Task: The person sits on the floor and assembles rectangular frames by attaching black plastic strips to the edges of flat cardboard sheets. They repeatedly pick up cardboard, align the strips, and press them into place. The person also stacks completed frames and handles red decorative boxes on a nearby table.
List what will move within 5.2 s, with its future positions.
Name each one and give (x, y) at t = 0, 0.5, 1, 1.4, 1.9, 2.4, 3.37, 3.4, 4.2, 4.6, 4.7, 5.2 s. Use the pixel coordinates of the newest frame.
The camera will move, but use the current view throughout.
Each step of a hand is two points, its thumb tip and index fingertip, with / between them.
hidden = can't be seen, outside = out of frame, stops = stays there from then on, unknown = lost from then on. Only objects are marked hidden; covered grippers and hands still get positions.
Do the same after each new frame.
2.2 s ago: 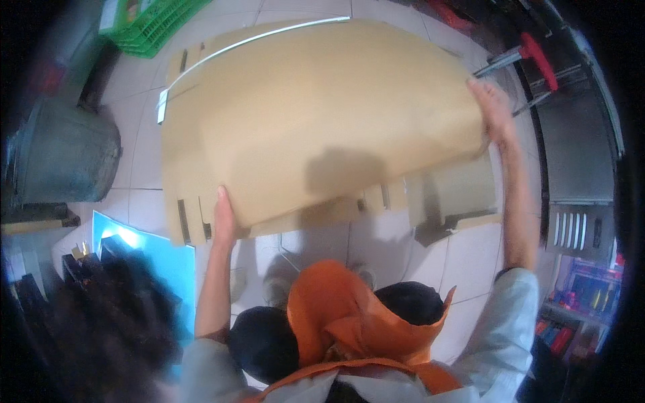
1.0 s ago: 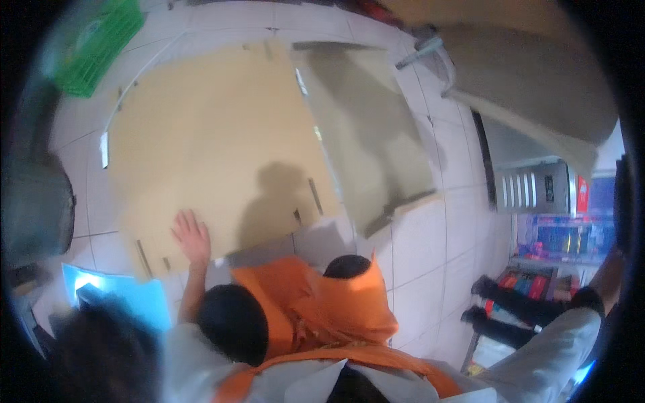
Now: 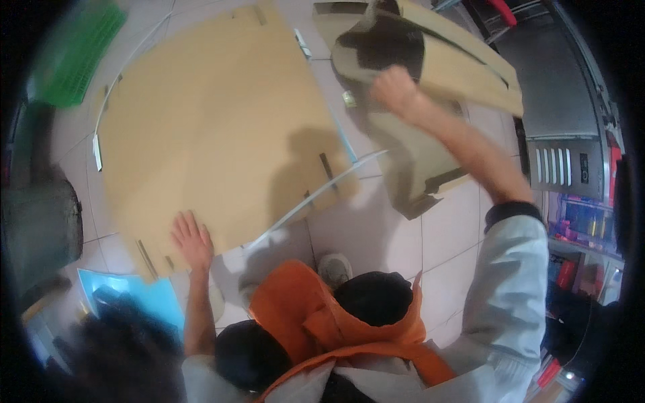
cardboard box tray with black floral sides: (222, 136) (222, 136) (222, 136) (200, 136) (168, 149) (206, 145) (203, 149) (201, 151) (218, 170) (219, 176) (224, 179) (221, 175)
white plastic packing strap: (314, 195) (322, 204) (372, 226) hidden hidden hidden hidden hidden hidden hidden hidden hidden
left hand: (202, 227)/(188, 212) (264, 241)/(255, 220) (210, 264)/(215, 267) (142, 206)/(137, 214) (112, 255)/(117, 255) (141, 242)/(132, 242) (166, 226)/(150, 215) (162, 225)/(149, 217) (178, 248)/(175, 225) (190, 284)/(191, 263) (185, 282)/(188, 263) (165, 270)/(173, 250)
right hand: (388, 98)/(388, 99) (368, 159)/(366, 148) (382, 204)/(384, 209) (348, 123)/(353, 121) (310, 124)/(314, 114) (350, 137)/(354, 122) (334, 147)/(338, 129) (334, 143)/(338, 130) (335, 150)/(342, 123) (341, 158)/(331, 148) (356, 174)/(339, 165) (362, 194)/(344, 184)

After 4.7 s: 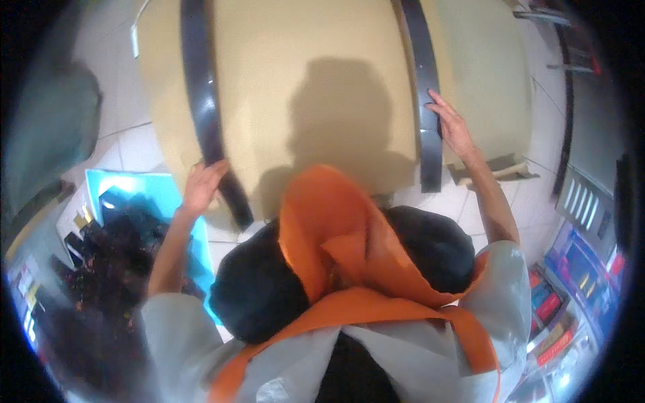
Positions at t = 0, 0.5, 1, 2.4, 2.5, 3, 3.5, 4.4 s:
cardboard box tray with black floral sides: (314, 76) (310, 70) (295, 43) (301, 25) (301, 26) (295, 26) (291, 37) (300, 51)
left hand: (215, 189)/(226, 167) (193, 173)/(210, 150) (226, 147)/(225, 141) (242, 139)/(240, 137) (242, 139)/(239, 137) (260, 129)/(260, 121) (300, 120)/(340, 115) (292, 132)/(336, 130)
right hand: (439, 120)/(427, 104) (437, 141)/(425, 125) (407, 109)/(398, 98) (436, 76)/(411, 60) (434, 80)/(410, 65) (389, 95)/(385, 90) (375, 112)/(375, 107) (404, 163)/(394, 166)

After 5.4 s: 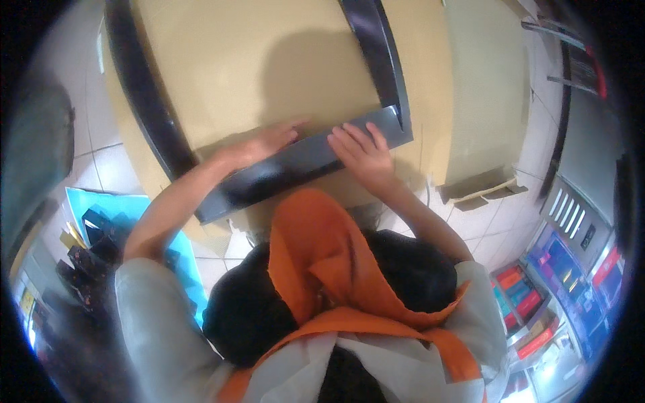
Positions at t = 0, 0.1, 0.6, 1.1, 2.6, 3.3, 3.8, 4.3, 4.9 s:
cardboard box tray with black floral sides: (262, 65) (265, 61) (265, 63) (261, 44) (241, 53) (256, 67) (250, 57) (287, 58) (282, 83)
left hand: (290, 139)/(304, 121) (271, 130)/(283, 121) (254, 190)/(240, 180) (237, 194)/(215, 179) (188, 167)/(192, 149) (212, 182)/(210, 181) (213, 176)/(208, 177) (283, 165)/(311, 150) (297, 165)/(338, 162)
right hand: (348, 155)/(335, 139) (349, 154)/(338, 138) (364, 153)/(363, 137) (382, 148)/(386, 136) (372, 36)/(387, 19) (421, 116)/(404, 100) (382, 100)/(379, 95) (373, 148)/(372, 141) (381, 151)/(381, 135)

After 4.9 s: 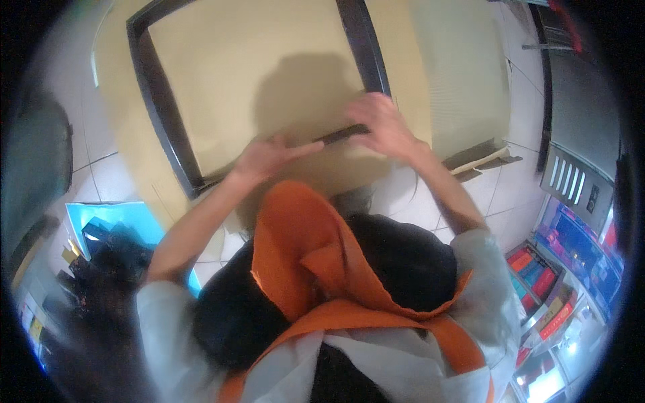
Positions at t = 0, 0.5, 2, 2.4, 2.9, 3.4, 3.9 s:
cardboard box tray with black floral sides: (257, 76) (265, 74) (240, 85) (235, 79) (232, 97) (238, 69) (240, 52)
left hand: (281, 153)/(319, 144) (278, 154)/(319, 147) (276, 151)/(319, 142) (285, 145)/(299, 121) (212, 228)/(218, 207) (205, 195)/(219, 176) (206, 165)/(173, 156)
right hand: (358, 126)/(356, 111) (402, 161)/(396, 159) (388, 108)/(368, 95) (387, 104)/(358, 88) (391, 102)/(362, 88) (372, 106)/(381, 97) (359, 87)/(364, 81)

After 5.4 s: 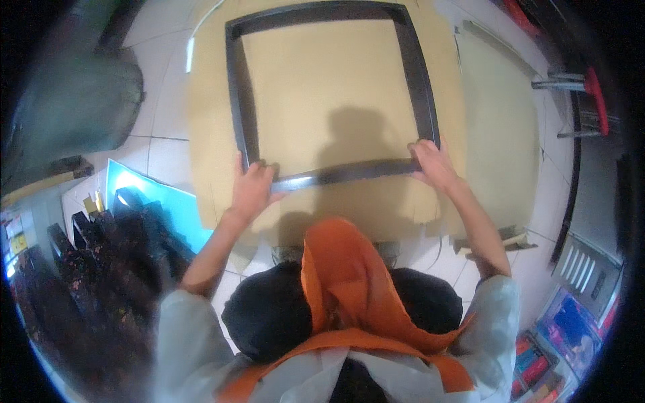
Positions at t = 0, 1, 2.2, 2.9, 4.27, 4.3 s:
cardboard box tray with black floral sides: (328, 93) (196, 37) hidden hidden hidden hidden
left hand: (284, 195)/(272, 167) (172, 357)/(117, 317) outside unknown
right hand: (415, 175)/(413, 145) (438, 92)/(417, 84) unknown

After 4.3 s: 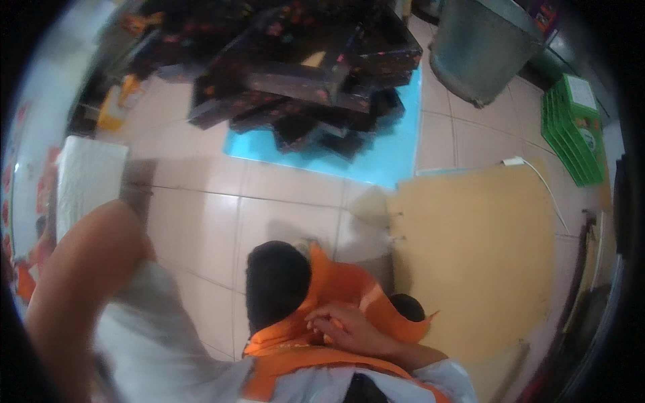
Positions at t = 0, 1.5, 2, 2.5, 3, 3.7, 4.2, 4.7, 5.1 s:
cardboard box tray with black floral sides: hidden outside hidden (48, 113) (49, 133) (50, 135) (57, 128) (58, 125) (56, 132)
red decorative box: hidden (41, 262) (41, 262) (41, 262) (41, 262) (46, 229) stops
right hand: (316, 320)/(308, 319) outside unknown

